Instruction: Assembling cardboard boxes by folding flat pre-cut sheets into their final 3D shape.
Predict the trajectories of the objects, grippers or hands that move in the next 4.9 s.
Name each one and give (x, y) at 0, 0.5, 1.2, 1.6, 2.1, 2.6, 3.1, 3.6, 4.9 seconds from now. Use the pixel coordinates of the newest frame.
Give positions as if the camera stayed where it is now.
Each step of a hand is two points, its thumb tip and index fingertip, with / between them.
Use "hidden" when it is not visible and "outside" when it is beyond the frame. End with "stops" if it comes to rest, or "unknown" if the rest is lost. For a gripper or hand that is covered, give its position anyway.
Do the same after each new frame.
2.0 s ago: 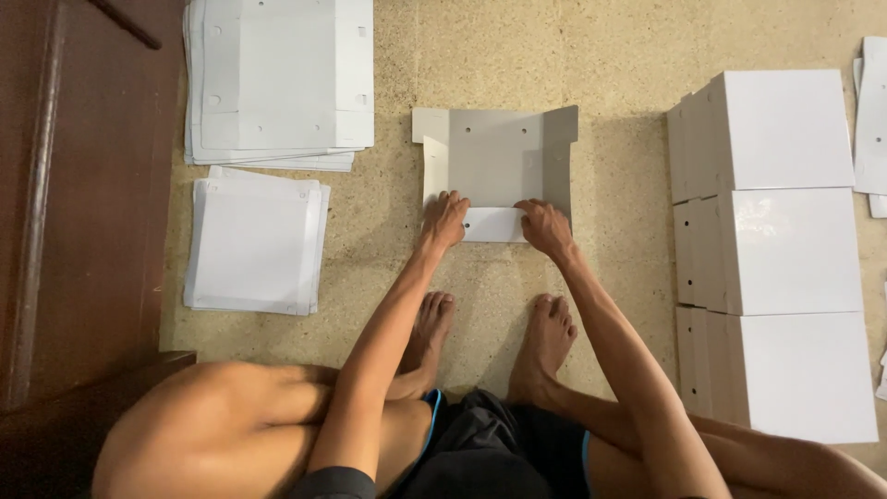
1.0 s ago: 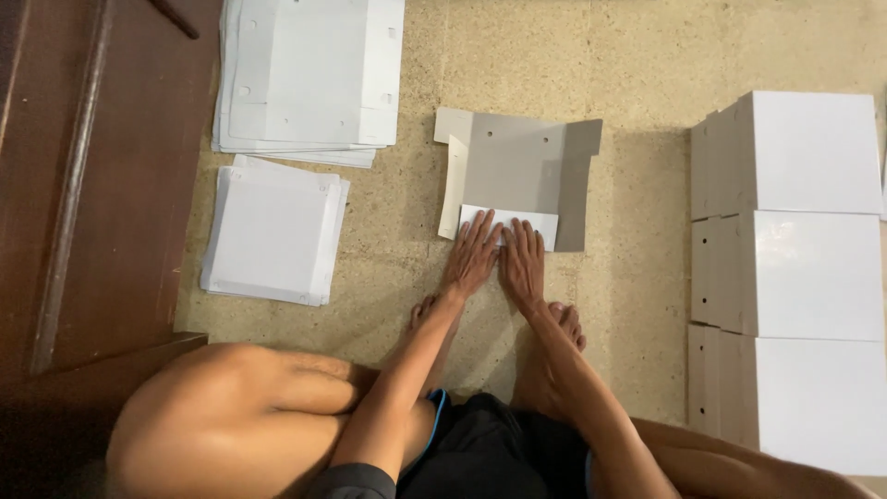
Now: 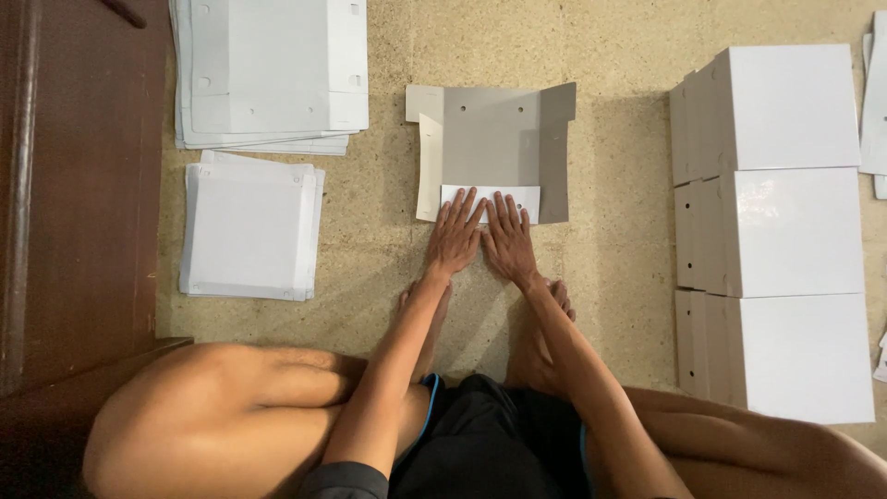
grey and white pre-cut cardboard box blank: (491, 165) (490, 164) (488, 165) (489, 178) (493, 180) stops
left hand: (476, 228)/(485, 199) (475, 231)/(484, 200) (496, 211)/(463, 207) (470, 203)/(465, 212) (467, 211)/(434, 171) (469, 198)/(461, 173) (478, 205)/(469, 179) (464, 195)/(465, 159) (469, 198)/(463, 148)
right hand: (483, 232)/(487, 201) (478, 234)/(487, 203) (508, 176)/(512, 179) (514, 199)/(510, 192) (474, 211)/(489, 207) (476, 207)/(482, 203) (476, 222)/(476, 209) (466, 229)/(467, 202) (459, 242)/(450, 217)

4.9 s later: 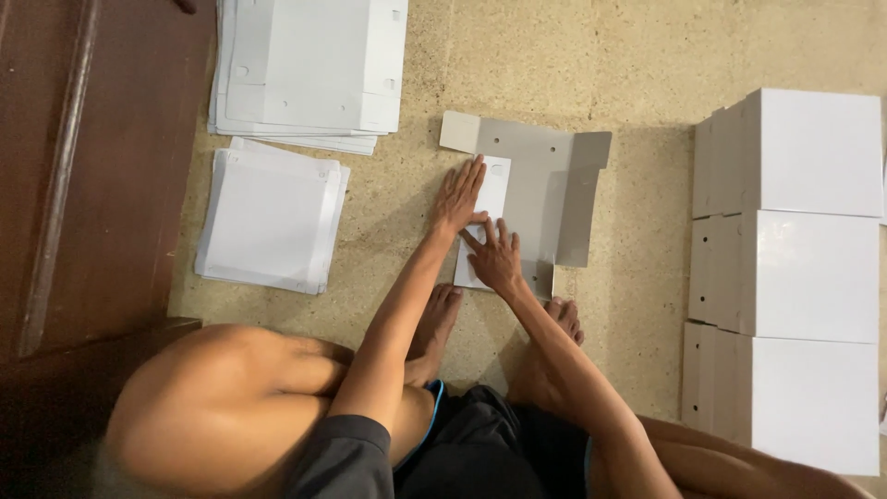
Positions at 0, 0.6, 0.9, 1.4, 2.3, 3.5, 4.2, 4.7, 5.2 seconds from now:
grey and white pre-cut cardboard box blank: (516, 202) (511, 204) (510, 203) (511, 201) (513, 194) (509, 194) (502, 189) stops
left hand: (485, 214)/(483, 165) (492, 209)/(481, 166) (491, 211)/(480, 167) (493, 208)/(483, 165) (494, 204)/(501, 167) (490, 205)/(495, 165) (485, 201)/(483, 172) (492, 207)/(476, 176) (494, 214)/(480, 180)
right hand: (471, 257)/(464, 231) (466, 252)/(468, 234) (465, 252)/(468, 235) (463, 255)/(466, 233) (451, 261)/(461, 233) (568, 192)/(564, 185) (508, 226)/(533, 186) (509, 214)/(526, 186) (506, 218)/(527, 186)

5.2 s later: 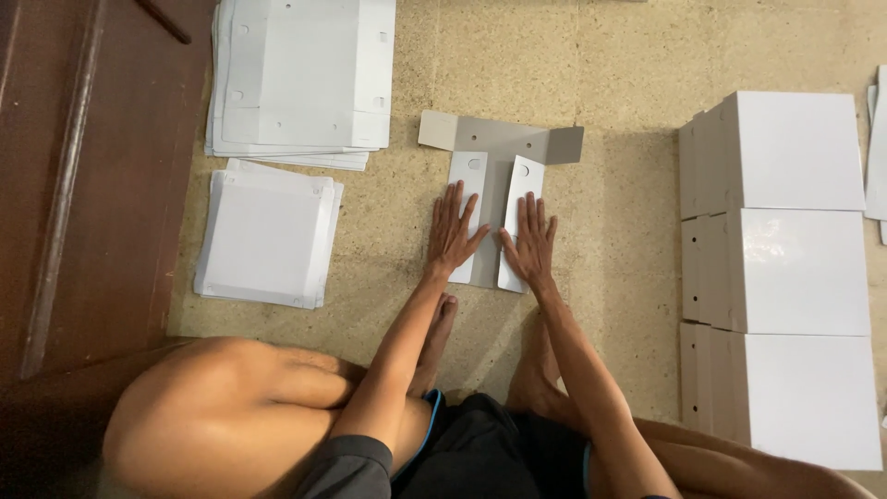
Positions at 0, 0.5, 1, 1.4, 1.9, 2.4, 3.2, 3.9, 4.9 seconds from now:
grey and white pre-cut cardboard box blank: (495, 201) (497, 200) (494, 201) (495, 201) (495, 189) (485, 186) (486, 190) (502, 135) (484, 138)
right hand: (500, 230)/(520, 199) (486, 247)/(516, 207) (492, 240)/(509, 210) (500, 226)/(511, 209) (495, 196)/(511, 167) (498, 195)/(510, 173) (564, 229)/(559, 223) (480, 230)/(481, 212) (515, 220)/(527, 195)

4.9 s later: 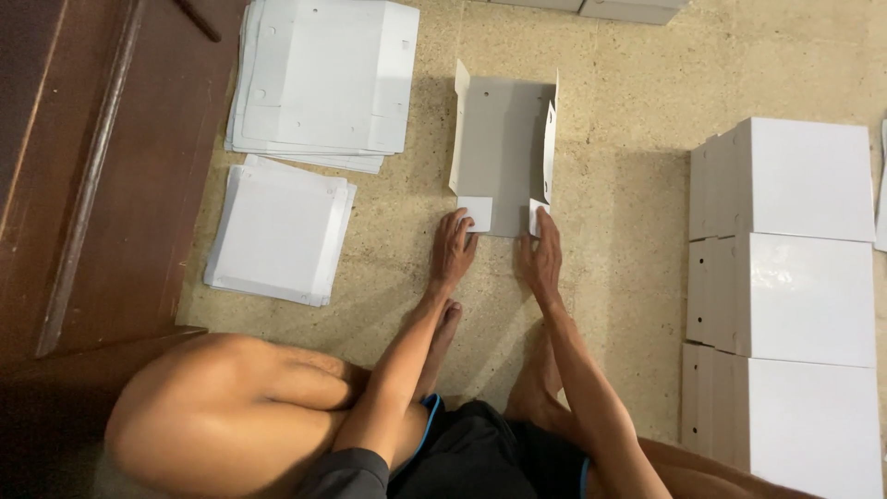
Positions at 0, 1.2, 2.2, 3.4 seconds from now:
grey and white pre-cut cardboard box blank: (500, 150) (504, 153) (509, 147) (511, 168)
left hand: (477, 233)/(472, 225) (478, 222)/(481, 211) (472, 226)/(476, 206) (484, 212)/(498, 202)
right hand: (526, 232)/(540, 208) (529, 232)/(525, 216) (530, 245)/(532, 211) (519, 212)/(517, 210)

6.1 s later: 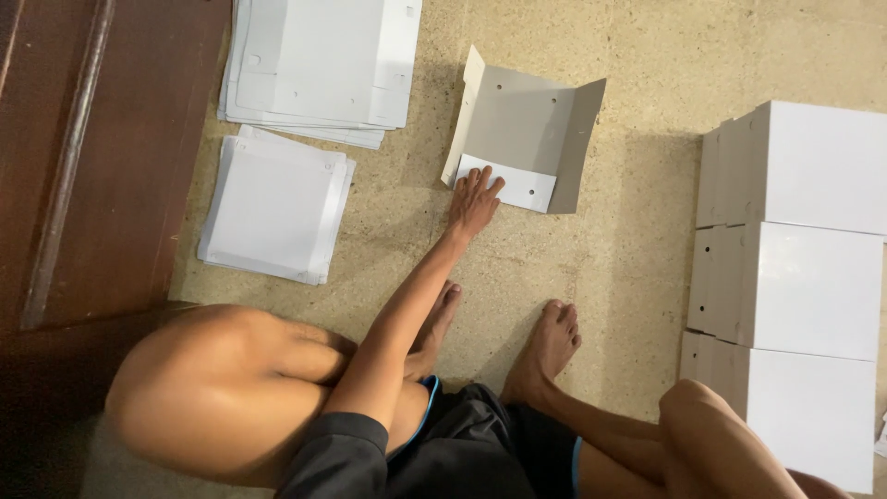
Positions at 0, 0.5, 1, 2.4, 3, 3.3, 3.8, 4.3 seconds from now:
left hand: (497, 197)/(500, 182) (498, 196)/(510, 179) (495, 200)/(486, 185) (458, 227)/(452, 207) (461, 179)/(449, 177) (461, 171)/(451, 178) (457, 174)/(453, 153) (480, 179)/(484, 150)

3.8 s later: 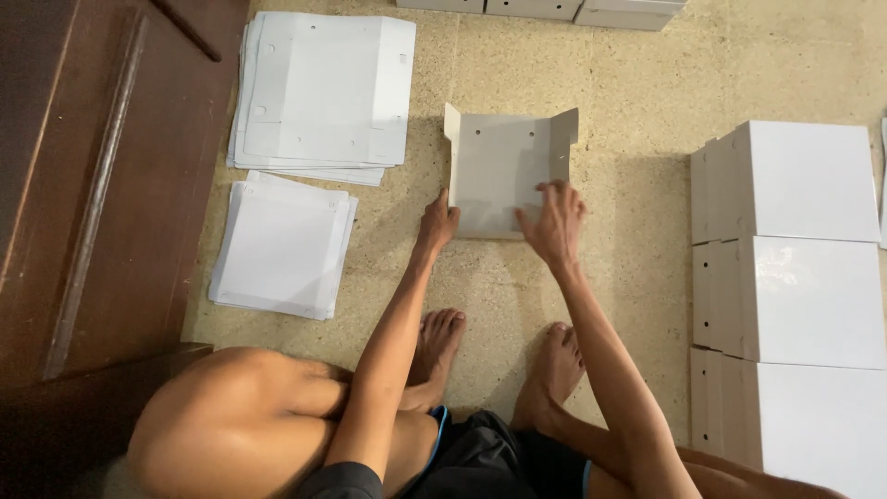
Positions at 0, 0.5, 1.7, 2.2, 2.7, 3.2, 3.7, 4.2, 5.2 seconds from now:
grey and white pre-cut cardboard box blank: (500, 183) (498, 181) (495, 194) (495, 199) (498, 201) (503, 200) (508, 219) stops
left hand: (453, 210)/(448, 189) (476, 213)/(478, 185) (468, 227)/(464, 235) (471, 234)/(470, 243) (471, 234)/(469, 242) (480, 233)/(475, 206) (465, 236)/(458, 227) (460, 244)/(454, 252) (443, 246)/(441, 245)
right hand: (524, 210)/(539, 189) (497, 236)/(490, 230) (487, 251)/(487, 240) (503, 259)/(503, 251) (514, 258)/(515, 249) (519, 254)/(522, 249) (469, 267)/(475, 255) (454, 272)/(461, 260) (456, 269)/(459, 254)

